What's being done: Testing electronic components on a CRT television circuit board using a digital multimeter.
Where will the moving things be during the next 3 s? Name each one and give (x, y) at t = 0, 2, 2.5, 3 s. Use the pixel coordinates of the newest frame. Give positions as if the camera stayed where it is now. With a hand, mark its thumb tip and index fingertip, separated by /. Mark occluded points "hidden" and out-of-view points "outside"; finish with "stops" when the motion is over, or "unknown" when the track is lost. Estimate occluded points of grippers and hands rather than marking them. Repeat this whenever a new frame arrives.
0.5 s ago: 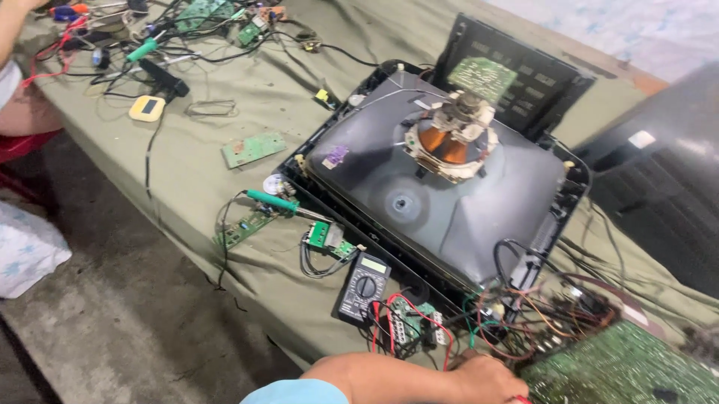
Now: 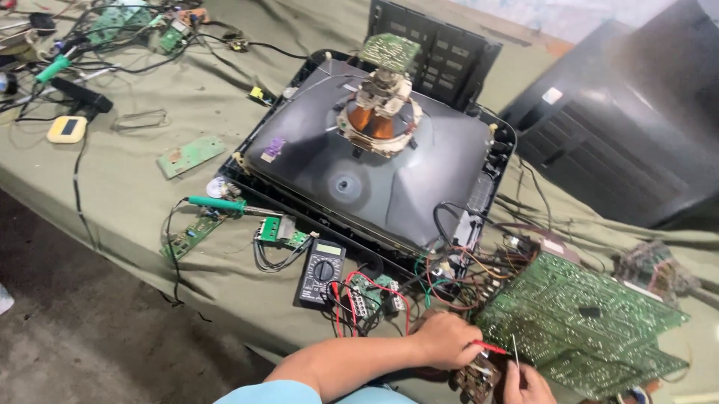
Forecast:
red multimeter probe: (489, 347) (409, 262) (412, 265) (414, 269)
left hand: (481, 344)/(464, 352) (401, 269)/(404, 268) (404, 270)/(409, 271) (404, 272)/(409, 273)

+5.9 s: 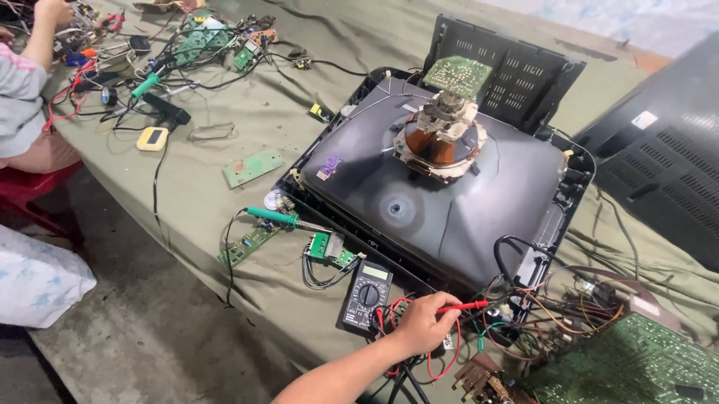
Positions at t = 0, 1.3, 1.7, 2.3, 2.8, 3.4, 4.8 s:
red multimeter probe: (466, 306) (466, 305) (464, 307) (466, 308) (418, 298) (407, 320) (405, 323)
left hand: (457, 311)/(461, 309) (456, 310)/(460, 311) (454, 311)/(459, 312) (457, 311)/(462, 310) (409, 306)/(413, 299) (392, 322)/(396, 319) (395, 325)/(395, 320)

